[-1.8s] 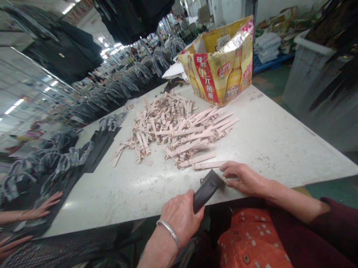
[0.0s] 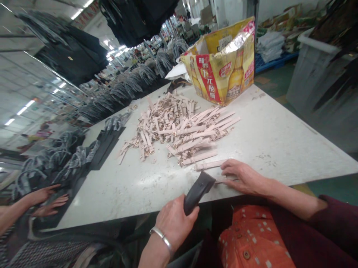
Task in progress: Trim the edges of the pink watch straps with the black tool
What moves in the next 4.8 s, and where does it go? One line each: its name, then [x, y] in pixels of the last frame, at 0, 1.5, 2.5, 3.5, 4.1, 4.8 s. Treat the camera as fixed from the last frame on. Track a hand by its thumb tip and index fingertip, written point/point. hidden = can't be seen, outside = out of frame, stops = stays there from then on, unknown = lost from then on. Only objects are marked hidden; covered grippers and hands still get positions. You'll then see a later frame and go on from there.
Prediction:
black electric trimmer: [196, 194] [194, 202] [196, 208] [198, 202] [200, 198] [207, 199]
pink buckled strap: [227, 179] [221, 189] [226, 184] [225, 184] [228, 181] [233, 178]
left hand: [194, 206]/[188, 207] [195, 218]/[191, 221] [194, 225]/[191, 227] [196, 218]/[190, 218] [198, 213]/[193, 215] [203, 215]/[196, 216]
right hand: [225, 182]/[222, 179] [219, 189]/[221, 191] [215, 181]/[218, 182] [225, 185]/[223, 188] [227, 185]/[219, 180] [232, 183]/[224, 175]

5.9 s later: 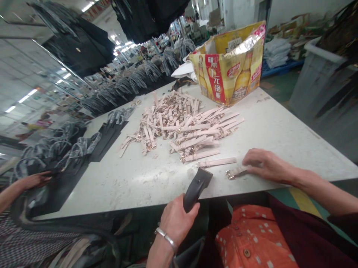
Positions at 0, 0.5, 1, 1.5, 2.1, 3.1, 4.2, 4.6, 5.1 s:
black electric trimmer: [195, 190] [190, 194] [191, 195] [195, 191] [195, 194] [199, 196] [197, 193] [193, 193] [186, 198]
pink buckled strap: [246, 169] [270, 144] stops
pink buckled strap: [215, 163] [215, 163] [222, 175] [222, 175] [222, 178] [221, 180] [229, 175] [227, 175] [220, 180]
left hand: [195, 203]/[190, 207] [191, 208]/[187, 211] [191, 210]/[186, 212] [194, 206]/[187, 207] [194, 207]/[188, 208] [198, 211]/[192, 212] [196, 207]/[191, 209] [192, 208]/[187, 211] [186, 213]/[182, 216]
right hand: [248, 169]/[244, 168] [227, 161]/[221, 156] [220, 175]/[215, 175] [224, 177]/[218, 177] [221, 179]/[221, 180] [215, 172]/[219, 176] [227, 177]/[221, 174] [225, 177]/[222, 175] [218, 184]/[211, 183]

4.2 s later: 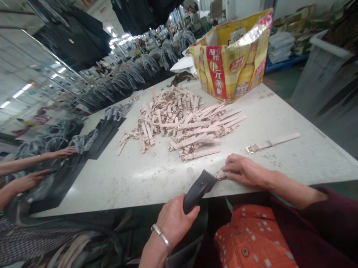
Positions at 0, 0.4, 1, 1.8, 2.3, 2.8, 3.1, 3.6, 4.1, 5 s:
black electric trimmer: [196, 192] [193, 192] [185, 197] [196, 184] [197, 184] [200, 191] [208, 190] [208, 186] [197, 174] [199, 176]
pink buckled strap: [229, 174] [228, 174] [220, 179] [223, 173] [228, 171] [230, 171] stops
left hand: [195, 207]/[190, 209] [192, 207]/[187, 210] [186, 213]/[181, 216] [196, 199]/[191, 201] [197, 198]/[192, 201] [198, 205]/[191, 205] [203, 204]/[196, 202] [200, 200]/[195, 196] [196, 189]/[190, 189] [198, 190]/[193, 191]
right hand: [228, 176]/[221, 173] [225, 176]/[223, 173] [218, 184]/[212, 182] [222, 175]/[216, 173] [229, 173]/[222, 172] [234, 174]/[223, 171] [236, 176]/[223, 171] [233, 173]/[226, 165] [234, 174]/[226, 164] [230, 174]/[225, 165]

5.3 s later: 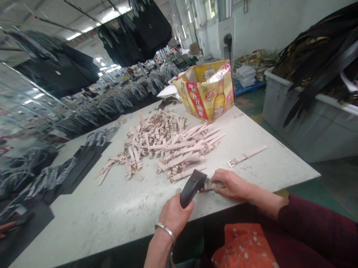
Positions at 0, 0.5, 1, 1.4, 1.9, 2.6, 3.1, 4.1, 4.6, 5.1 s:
black electric trimmer: [191, 188] [171, 216] [175, 219] [176, 220] [177, 218] [179, 221] [192, 217] [198, 204] [193, 210] [188, 206]
pink buckled strap: [216, 186] [242, 157] [249, 155] stops
pink buckled strap: [188, 173] [188, 173] [188, 173] [188, 173] [188, 173] [210, 185] [218, 188] stops
left hand: [191, 202]/[187, 204] [173, 228]/[170, 233] [176, 230]/[174, 235] [178, 234]/[176, 239] [178, 232]/[176, 235] [180, 237]/[178, 239] [189, 233]/[184, 235] [191, 219]/[184, 220] [187, 225]/[181, 226] [184, 222]/[179, 224]
right hand: [217, 191]/[212, 186] [238, 158]/[236, 157] [228, 177]/[220, 170] [250, 213]/[232, 199] [238, 183]/[228, 178] [210, 188]/[202, 186] [217, 193]/[212, 190] [218, 190]/[210, 189] stops

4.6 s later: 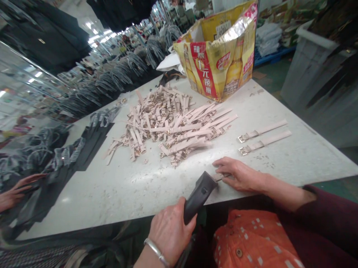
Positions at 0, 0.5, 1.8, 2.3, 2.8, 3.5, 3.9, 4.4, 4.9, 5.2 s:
black electric trimmer: [197, 197] [192, 193] [186, 192] [192, 205] [197, 201] [192, 196] [191, 199] [194, 195] [194, 191] [197, 197]
left hand: [191, 212]/[185, 211] [187, 209]/[182, 209] [184, 209]/[180, 210] [189, 224]/[185, 221] [193, 219]/[188, 218] [187, 213]/[182, 215] [188, 216]/[183, 216] [191, 211]/[186, 211] [189, 208]/[185, 208] [192, 213]/[186, 212]
right hand: [225, 179]/[216, 176] [225, 179]/[216, 177] [220, 179]/[217, 179] [223, 184]/[224, 186] [219, 183]/[221, 185] [220, 179]/[215, 178] [225, 180]/[213, 177] [227, 178]/[212, 173] [226, 176]/[221, 174] [227, 177]/[220, 171]

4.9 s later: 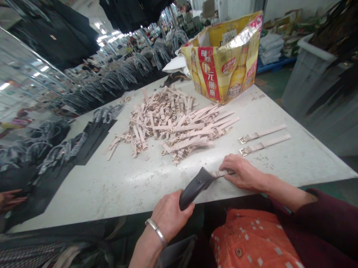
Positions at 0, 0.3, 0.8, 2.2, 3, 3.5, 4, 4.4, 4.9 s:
black electric trimmer: [195, 188] [197, 194] [208, 185] [193, 179] [192, 183] [187, 183] [179, 200] [178, 207] [189, 205]
pink buckled strap: [226, 173] [228, 171] [230, 170] [228, 169] [228, 170] [237, 159] [266, 138] stops
pink buckled strap: hidden hidden hidden hidden hidden hidden hidden [186, 150] [224, 173]
left hand: [189, 205]/[184, 205] [192, 209]/[186, 209] [199, 203]/[193, 198] [188, 192]/[182, 192] [187, 197]/[182, 196] [185, 195]/[182, 197] [175, 217]/[175, 216] [175, 225]/[176, 223] [187, 222]/[186, 220]
right hand: [226, 176]/[221, 173] [227, 176]/[220, 170] [231, 176]/[217, 161] [230, 173]/[219, 165] [224, 176]/[219, 170] [235, 159]/[233, 158] [222, 141]/[216, 134] [187, 142]/[187, 142] [239, 166]/[239, 168]

